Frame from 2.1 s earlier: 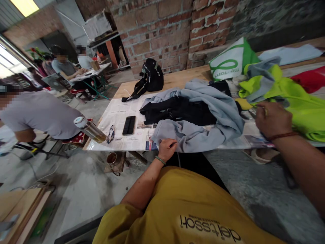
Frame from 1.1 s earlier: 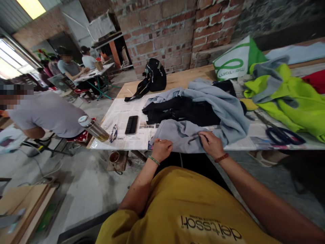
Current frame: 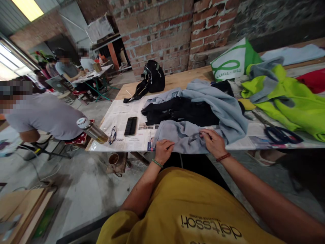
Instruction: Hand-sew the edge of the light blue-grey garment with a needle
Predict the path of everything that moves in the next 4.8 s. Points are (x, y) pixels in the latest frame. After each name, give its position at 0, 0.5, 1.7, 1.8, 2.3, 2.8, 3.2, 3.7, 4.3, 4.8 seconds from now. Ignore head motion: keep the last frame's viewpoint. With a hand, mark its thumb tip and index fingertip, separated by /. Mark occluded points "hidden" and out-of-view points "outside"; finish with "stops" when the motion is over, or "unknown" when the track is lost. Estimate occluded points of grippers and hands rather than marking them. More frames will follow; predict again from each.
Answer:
sewing needle with thread: (200, 132) (178, 136) (177, 136) (177, 138) (176, 139) (175, 141) (178, 138) (174, 142) (176, 139) (175, 142)
right hand: (203, 133)/(199, 131) (184, 137)/(177, 137) (179, 139)/(176, 136) (178, 139)/(177, 137) (176, 137)/(178, 143) (175, 141)/(179, 147) (180, 140)/(177, 133) (176, 143)/(174, 143) (179, 138)/(177, 140) (176, 142)/(176, 143)

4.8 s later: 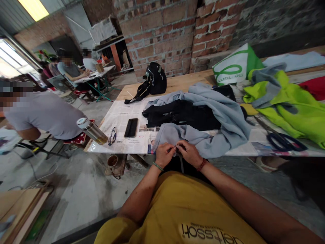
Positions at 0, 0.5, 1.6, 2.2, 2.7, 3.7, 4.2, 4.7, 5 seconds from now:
sewing needle with thread: (176, 146) (182, 136) (228, 115) (254, 113) (255, 118) (177, 153) (175, 152) (179, 150) (182, 157)
right hand: (177, 146)/(177, 147) (185, 135)/(184, 136) (231, 122)/(226, 117) (256, 120)/(252, 115) (260, 123)/(256, 119) (179, 156)/(176, 158) (178, 155)/(174, 156) (183, 152)/(179, 154) (185, 159)/(181, 161)

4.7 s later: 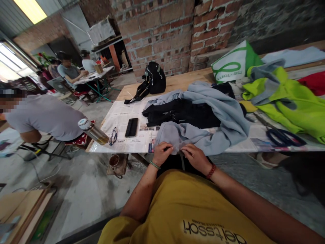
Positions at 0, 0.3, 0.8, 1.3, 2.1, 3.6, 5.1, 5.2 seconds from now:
light blue-grey garment: (199, 136) (200, 136) (201, 136) (201, 137) (200, 138) (206, 138) stops
sewing needle with thread: (180, 148) (182, 155) (181, 149) (186, 155) (178, 150) hidden hidden hidden
left hand: (172, 147)/(173, 148) (173, 147)/(173, 148) (174, 147)/(174, 148) (173, 147)/(174, 148) (174, 148)/(174, 149) (198, 183)/(197, 184) (181, 142)/(179, 136) (180, 143)/(177, 136)
right hand: (183, 150)/(179, 152) (185, 157)/(182, 159) (183, 151)/(180, 154) (191, 157)/(187, 159) (180, 153)/(178, 156) (182, 146)/(180, 148) stops

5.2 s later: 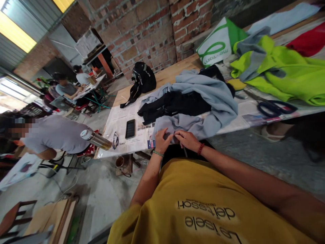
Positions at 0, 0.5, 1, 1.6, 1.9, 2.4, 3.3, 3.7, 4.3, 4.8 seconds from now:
light blue-grey garment: (194, 123) (194, 123) (193, 123) (190, 121) (189, 122) (189, 123) (189, 130) (190, 127) stops
sewing needle with thread: hidden (174, 135) (175, 134) (172, 126) (171, 135) (171, 133) (171, 124) (195, 97) (230, 76) (224, 89)
left hand: (173, 134)/(169, 129) (173, 136)/(172, 135) (174, 139)/(176, 139) (172, 140)/(174, 139) stops
right hand: (175, 135)/(174, 139) (175, 136)/(174, 139) (178, 139)/(173, 135) (174, 129)/(173, 128) (171, 136)/(171, 138) (173, 130)/(173, 132) (176, 115)/(177, 118) (201, 95)/(198, 95) (236, 75)/(233, 73) (230, 85)/(226, 87)

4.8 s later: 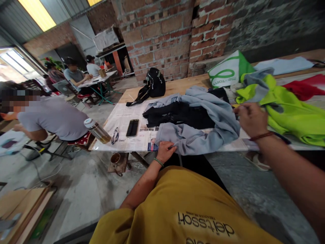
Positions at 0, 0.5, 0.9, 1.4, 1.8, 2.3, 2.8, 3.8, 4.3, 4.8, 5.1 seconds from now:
light blue-grey garment: (196, 137) (196, 134) (187, 133) (190, 133) (190, 133) (196, 135) stops
sewing needle with thread: (234, 110) (177, 135) hidden hidden hidden hidden hidden hidden hidden hidden hidden
left hand: (176, 147)/(175, 147) (177, 147)/(177, 146) (173, 143)/(172, 142) (178, 142)/(178, 142) (182, 145)/(183, 142) (176, 147)/(181, 147) (177, 150)/(182, 150) (181, 151)/(183, 150) stops
right hand: (240, 108)/(236, 109) (179, 135)/(177, 137) (187, 131)/(187, 133) (192, 132)/(190, 134) (194, 131)/(193, 134) (199, 149)/(196, 149) (199, 155)/(194, 154) (195, 150)/(188, 149) (194, 151)/(186, 149) (184, 145)/(180, 143) (182, 143)/(184, 147)

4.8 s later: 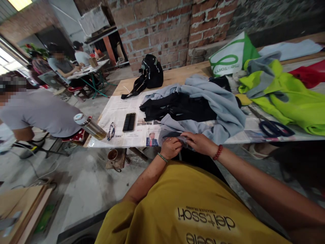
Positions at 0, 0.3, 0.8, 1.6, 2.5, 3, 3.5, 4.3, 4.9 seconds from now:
sewing needle with thread: hidden hidden (181, 140) (189, 138) (180, 138) stops
left hand: (182, 145)/(183, 145) (182, 145)/(183, 144) (182, 144)/(182, 143) (181, 138)/(180, 141) stops
right hand: (185, 140)/(181, 138) (184, 138)/(185, 142) (183, 139)/(184, 145) (191, 141)/(188, 138) (182, 141)/(180, 138) (181, 143)/(180, 140) (182, 142)/(180, 139) (182, 138)/(180, 138) (184, 139)/(183, 141)

